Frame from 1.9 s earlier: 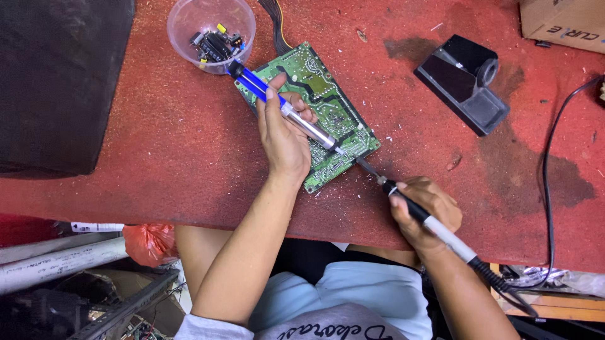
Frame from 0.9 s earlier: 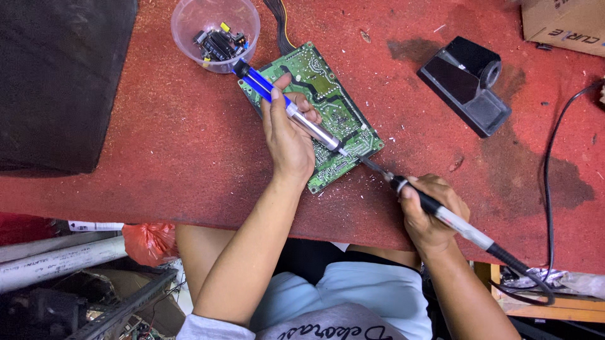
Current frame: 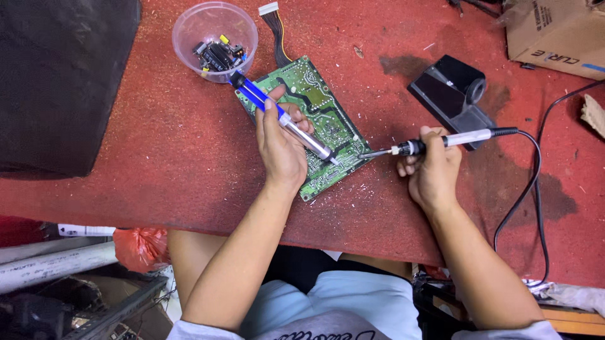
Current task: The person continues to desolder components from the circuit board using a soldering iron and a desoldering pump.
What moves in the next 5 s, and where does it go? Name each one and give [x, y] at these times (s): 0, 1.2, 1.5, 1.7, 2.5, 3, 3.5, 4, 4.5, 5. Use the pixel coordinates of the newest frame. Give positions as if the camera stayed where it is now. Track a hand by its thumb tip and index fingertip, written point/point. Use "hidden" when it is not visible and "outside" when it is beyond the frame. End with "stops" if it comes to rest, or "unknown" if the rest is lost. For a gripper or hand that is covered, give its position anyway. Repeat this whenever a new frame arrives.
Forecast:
left hand: [268, 104]/[282, 90] [269, 104]/[281, 90] [268, 104]/[281, 90] [268, 104]/[281, 90] [268, 104]/[281, 91] [265, 104]/[278, 88] [240, 107]/[280, 95] [240, 105]/[281, 102] [260, 104]/[291, 95] [294, 112]/[298, 90]

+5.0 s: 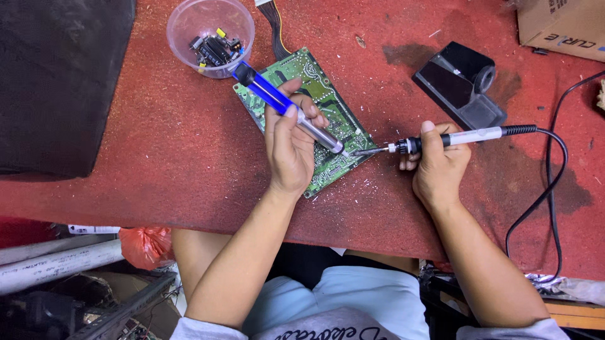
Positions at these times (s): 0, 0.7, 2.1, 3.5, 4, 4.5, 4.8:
blue and silver desoldering pump: [291, 110] [259, 128] [301, 105] [302, 96] [279, 93] [294, 95] [301, 98]
left hand: [292, 108]/[297, 85] [187, 112]/[255, 124] [291, 94]/[298, 65] [310, 90]/[309, 72] [276, 77]/[265, 51] [293, 85]/[283, 55] [300, 89]/[294, 57]
right hand: [428, 125]/[423, 140] [428, 124]/[423, 139] [427, 126]/[423, 138] [440, 124]/[436, 137] [426, 126]/[423, 138] [426, 126]/[428, 141] [428, 126]/[430, 142]

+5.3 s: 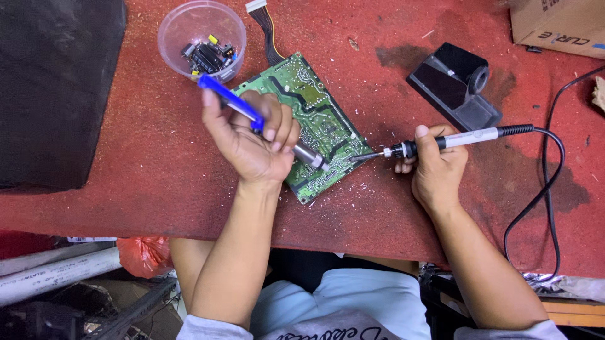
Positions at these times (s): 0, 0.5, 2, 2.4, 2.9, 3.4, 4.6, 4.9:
black and white soldering iron: [440, 143] [440, 142] [440, 143] [454, 140] [454, 139] [441, 140] stops
blue and silver desoldering pump: [267, 127] [278, 119] [298, 112] [305, 110] [296, 101] [282, 102] [284, 107] [285, 110]
left hand: [199, 101]/[261, 124] [254, 88]/[273, 55] [280, 103]/[298, 73] [314, 108]/[315, 77] [304, 96]/[301, 76] [279, 87]/[272, 60] [282, 92]/[283, 68] [253, 93]/[293, 83]
right hand: [420, 127]/[418, 139] [421, 127]/[418, 140] [422, 126]/[418, 140] [437, 122]/[434, 136] [439, 122]/[436, 135] [422, 125]/[424, 140] [421, 125]/[422, 141] [417, 125]/[414, 138]

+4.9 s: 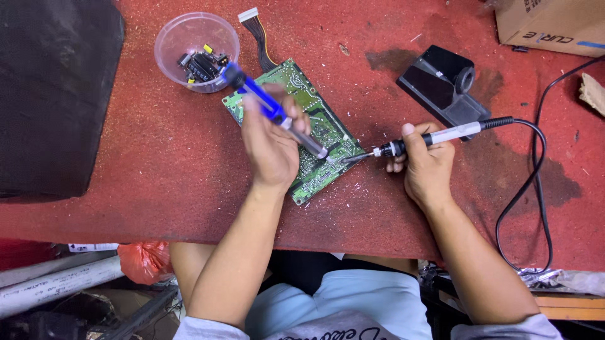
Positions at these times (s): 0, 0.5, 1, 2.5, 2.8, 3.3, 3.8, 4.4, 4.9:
black and white soldering iron: [427, 140] [430, 139] [429, 140] [432, 142] [432, 142] [431, 143] [448, 139] [455, 137] [464, 152]
blue and silver desoldering pump: [277, 114] [266, 127] [263, 115] [279, 108] [279, 109] [284, 108] [298, 111] [292, 116] [289, 198]
left hand: [246, 99]/[284, 88] [237, 96]/[248, 58] [232, 98]/[255, 65] [263, 98]/[270, 65] [264, 99]/[272, 66] [270, 100]/[278, 68] [298, 108]/[301, 81] [305, 118]/[310, 103] [315, 209]/[315, 187]
right hand: [408, 125]/[405, 138] [410, 125]/[407, 137] [409, 126]/[407, 137] [412, 127]/[410, 139] [412, 128]/[409, 139] [409, 129]/[407, 139] [432, 122]/[427, 133] [441, 120]/[434, 131] [437, 131]/[442, 131]

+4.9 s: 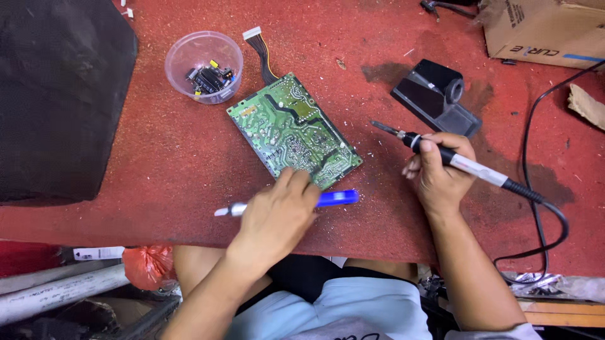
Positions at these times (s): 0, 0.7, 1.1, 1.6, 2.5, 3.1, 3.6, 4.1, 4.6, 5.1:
black and white soldering iron: [450, 158] [462, 157] [461, 161] [430, 146] [380, 138] [394, 153] [463, 146] [465, 106] [442, 119] [433, 147]
blue and silver desoldering pump: [286, 204] [307, 168] [296, 166] [275, 151] [273, 180] [267, 213] [274, 217] [266, 204] [267, 213] [278, 230]
green circuit board: [295, 135] [309, 105] [312, 120] [315, 109] [303, 121] [295, 136] [299, 142] [297, 136] [297, 140] [298, 147]
left hand: [312, 215]/[311, 193] [333, 177]/[337, 176] [312, 151]/[320, 159] [293, 134]/[306, 131] [293, 156]/[295, 163] [289, 187]/[284, 187] [297, 199]/[297, 197] [290, 187]/[288, 186] [295, 196]/[293, 194] [307, 214]/[302, 209]
right hand: [424, 139]/[429, 138] [439, 135]/[445, 135] [441, 141]/[441, 134] [383, 134]/[437, 111] [342, 129]/[390, 103] [359, 154]/[386, 123] [459, 133]/[443, 120] [445, 90]/[421, 108] [419, 106]/[406, 122] [400, 138]/[394, 148]

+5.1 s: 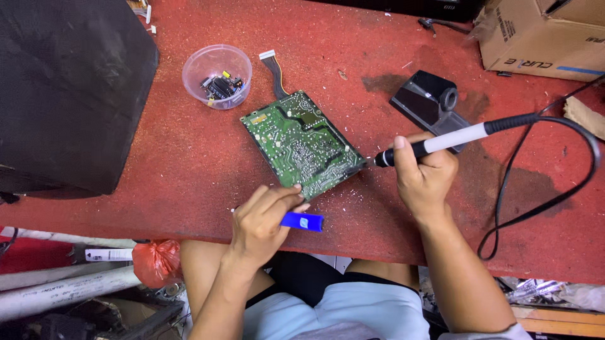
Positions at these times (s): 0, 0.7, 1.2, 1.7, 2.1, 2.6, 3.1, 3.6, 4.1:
black and white soldering iron: [430, 145] [427, 154] [431, 159] [430, 164] [432, 170] [431, 166] [432, 179] stops
blue and silver desoldering pump: [281, 218] [303, 211] stops
left hand: [308, 204]/[304, 200] [322, 203]/[325, 194] [316, 197]/[324, 193] stops
right hand: [399, 137]/[393, 147] [398, 146]/[398, 151] [398, 149]/[398, 158] [400, 157]/[400, 165] [402, 157]/[400, 169] [401, 154]/[399, 164] [402, 161]/[402, 168] [401, 165]/[401, 173] [399, 167]/[400, 179]

